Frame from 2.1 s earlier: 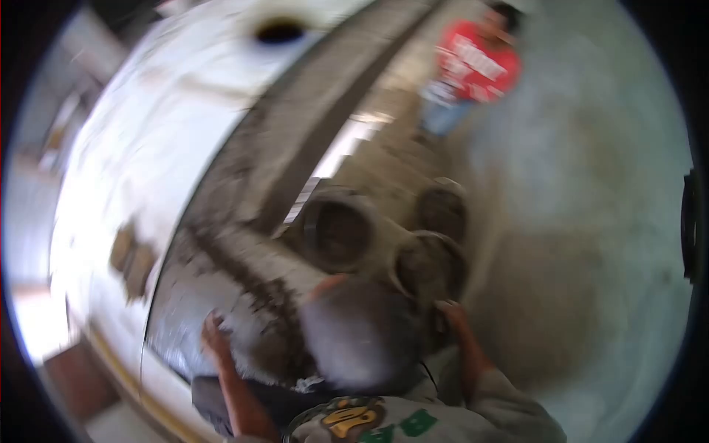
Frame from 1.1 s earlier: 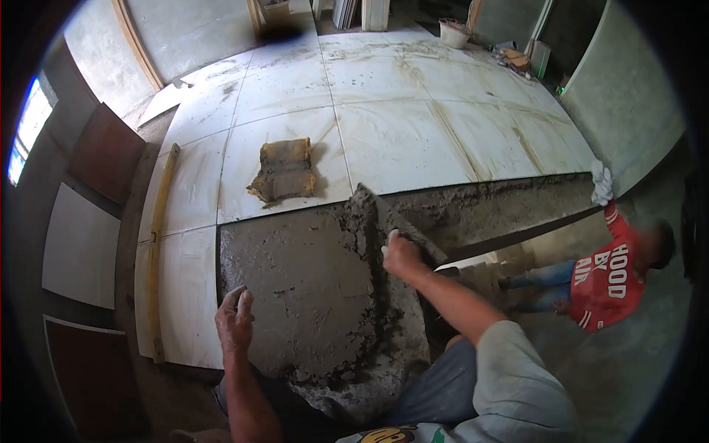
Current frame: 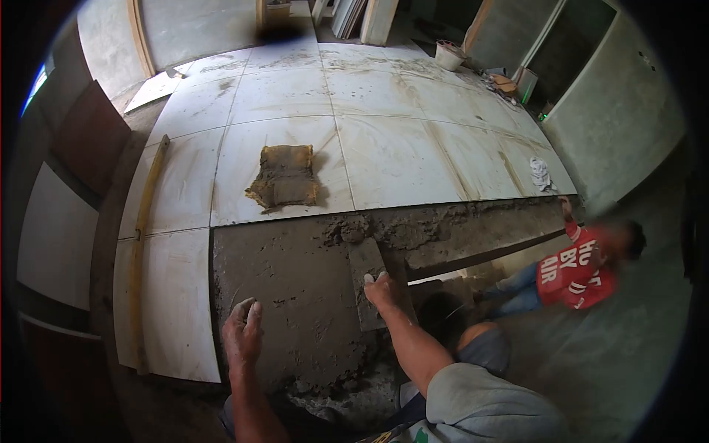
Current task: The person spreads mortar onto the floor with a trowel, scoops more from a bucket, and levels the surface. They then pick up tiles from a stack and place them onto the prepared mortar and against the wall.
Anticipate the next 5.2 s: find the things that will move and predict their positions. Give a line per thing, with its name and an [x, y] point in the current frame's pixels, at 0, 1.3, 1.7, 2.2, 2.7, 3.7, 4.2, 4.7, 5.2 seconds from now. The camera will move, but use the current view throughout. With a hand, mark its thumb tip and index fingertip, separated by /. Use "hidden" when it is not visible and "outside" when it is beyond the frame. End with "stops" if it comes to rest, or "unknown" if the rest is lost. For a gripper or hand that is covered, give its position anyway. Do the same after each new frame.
rectangular steel trowel: [369, 284] [346, 263] [338, 262] [342, 258] [312, 273] [312, 262] [275, 326] [359, 275] [405, 258]
left hand: [257, 306]/[253, 304] [241, 351]/[232, 342] [253, 347]/[241, 338] [242, 362]/[232, 352] [244, 358]/[234, 350] [244, 372]/[240, 365] [269, 356]/[257, 346] [365, 290]/[344, 260] [354, 288]/[345, 285]
right hand: [368, 277]/[380, 279] [347, 257]/[358, 263] [327, 266]/[340, 269] [341, 254]/[351, 262] [304, 270]/[317, 275] [310, 264]/[321, 269] [277, 337]/[284, 331] [344, 295]/[338, 283] [415, 265]/[417, 259]

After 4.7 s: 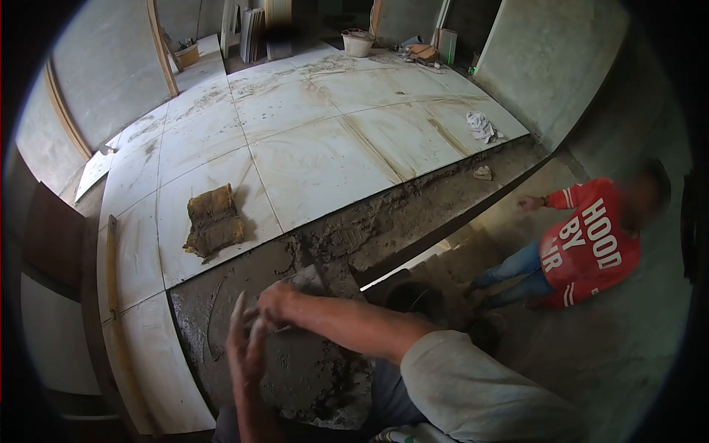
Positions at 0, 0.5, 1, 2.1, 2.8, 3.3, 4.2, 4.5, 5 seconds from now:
rectangular steel trowel: [281, 299] [322, 269] [508, 320] [473, 379] [458, 398] [482, 349] [329, 249] [324, 257] [326, 298]
left hand: [263, 321]/[242, 295] [268, 317]/[266, 313] [305, 335]/[299, 333] [294, 334]/[292, 336] [297, 342]/[291, 339] [286, 333]/[276, 328] [225, 413]/[213, 405] [236, 433]/[219, 421] [250, 436]/[231, 423]
right hand: [271, 323]/[265, 311] [334, 274]/[338, 265] [507, 328]/[508, 335] [471, 379]/[468, 390] [467, 392]/[461, 395] [480, 352]/[483, 350] [336, 264]/[343, 255] [329, 261]/[339, 254] [335, 295]/[341, 284]

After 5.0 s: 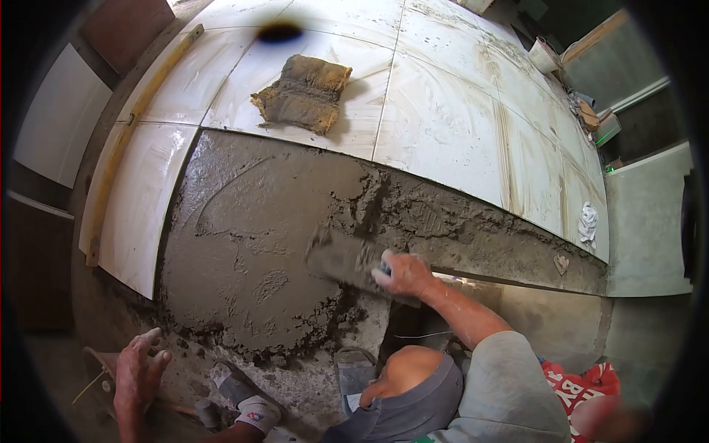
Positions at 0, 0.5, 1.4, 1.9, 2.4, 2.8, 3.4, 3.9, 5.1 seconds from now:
rectangular steel trowel: [363, 266] [350, 268] [320, 255] [367, 318] [481, 417] [456, 421] [447, 387] [443, 396] [364, 300]
left hand: [166, 363]/[155, 334] [164, 371]/[153, 344] [162, 368]/[152, 345] [171, 319]/[165, 294] [236, 280]/[245, 263] [289, 244]/[297, 224] [291, 302]/[294, 280] [269, 295]/[265, 267] [175, 330]/[167, 300]
right hand: [376, 272]/[390, 265] [363, 274]/[377, 267] [324, 251]/[340, 246] [385, 327]/[400, 318] [486, 429]/[487, 432] [447, 428]/[449, 427] [428, 402]/[429, 400] [437, 410]/[442, 404] [370, 328]/[379, 320]

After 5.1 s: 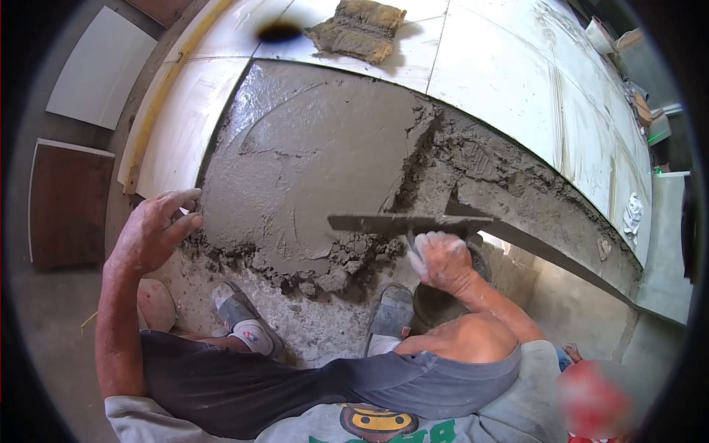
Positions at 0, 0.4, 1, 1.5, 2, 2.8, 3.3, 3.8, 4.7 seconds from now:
rectangular steel trowel: [410, 226] [385, 281] [389, 240] [369, 268] [383, 218] [488, 202] [490, 396] [462, 400] [462, 396]
left hand: [193, 222]/[193, 193] [201, 222]/[200, 194] [199, 221]/[198, 192] [196, 223]/[197, 194] [196, 228]/[196, 199] [207, 211]/[208, 183] [305, 169]/[313, 149] [341, 204]/[349, 186] [336, 200]/[340, 179]
right hand: [412, 258]/[423, 251] [396, 299]/[403, 292] [402, 251]/[405, 252] [375, 284]/[379, 277] [393, 223]/[408, 215] [497, 206]/[509, 215] [485, 410]/[489, 411] [450, 405]/[452, 404] [461, 404]/[464, 406]

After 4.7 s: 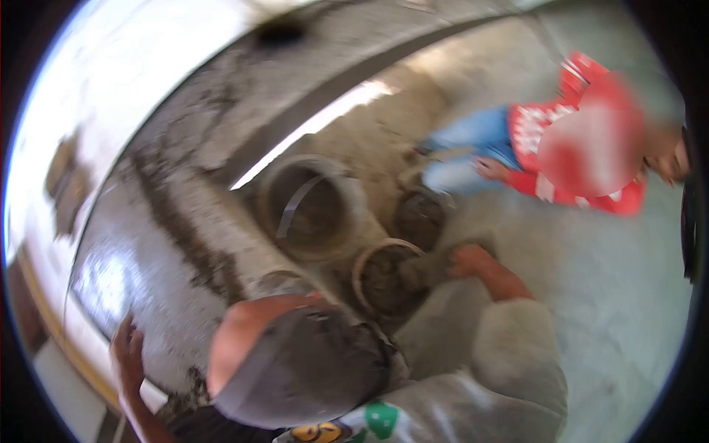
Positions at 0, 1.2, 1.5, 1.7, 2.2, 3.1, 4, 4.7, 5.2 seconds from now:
rectangular steel trowel: [445, 264] [76, 232] [90, 244] [89, 253] [106, 299] [116, 278] [104, 279] [102, 309] [110, 269]
left hand: [137, 334]/[129, 316] [125, 399]/[111, 380] [115, 373]/[107, 357] [118, 386]/[110, 366] [124, 391]/[118, 374] [138, 395]/[132, 377] [143, 391]/[138, 374] [139, 407]/[135, 390] [137, 402]/[130, 381]
right hand: [452, 272]/[460, 267] [90, 252]/[91, 232] [103, 262]/[97, 252] [103, 276]/[100, 263] [104, 305]/[120, 305] [104, 275]/[125, 271] [98, 283]/[109, 270] [93, 311]/[104, 299] [102, 270]/[116, 258]

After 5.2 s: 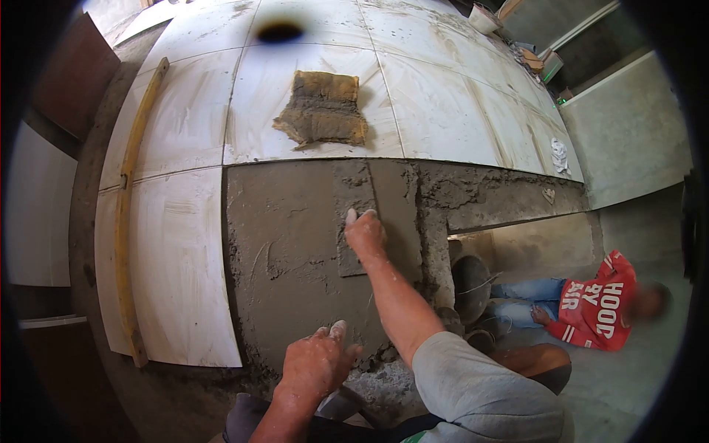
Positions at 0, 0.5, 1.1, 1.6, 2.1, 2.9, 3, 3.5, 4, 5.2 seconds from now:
rectangular steel trowel: [356, 218] [401, 215] [305, 225] [285, 286] [347, 379] [469, 275] [480, 282] [436, 306] [532, 278] [486, 388]
left hand: [358, 351]/[339, 326] [360, 352]/[339, 328] [355, 364]/[337, 358] [335, 368]/[323, 365] [302, 310]/[291, 295] [330, 286]/[320, 272] [335, 282]/[325, 270] [326, 292]/[315, 279] [349, 268]/[339, 259] [437, 290]/[425, 276]
right hand: [352, 212]/[369, 218] [404, 204]/[412, 217] [299, 215]/[313, 225] [292, 287]/[306, 278] [363, 389]/[373, 379] [476, 273]/[471, 278] [477, 285]/[475, 290] [418, 322]/[429, 324] [530, 284]/[532, 293] [485, 384]/[481, 393]

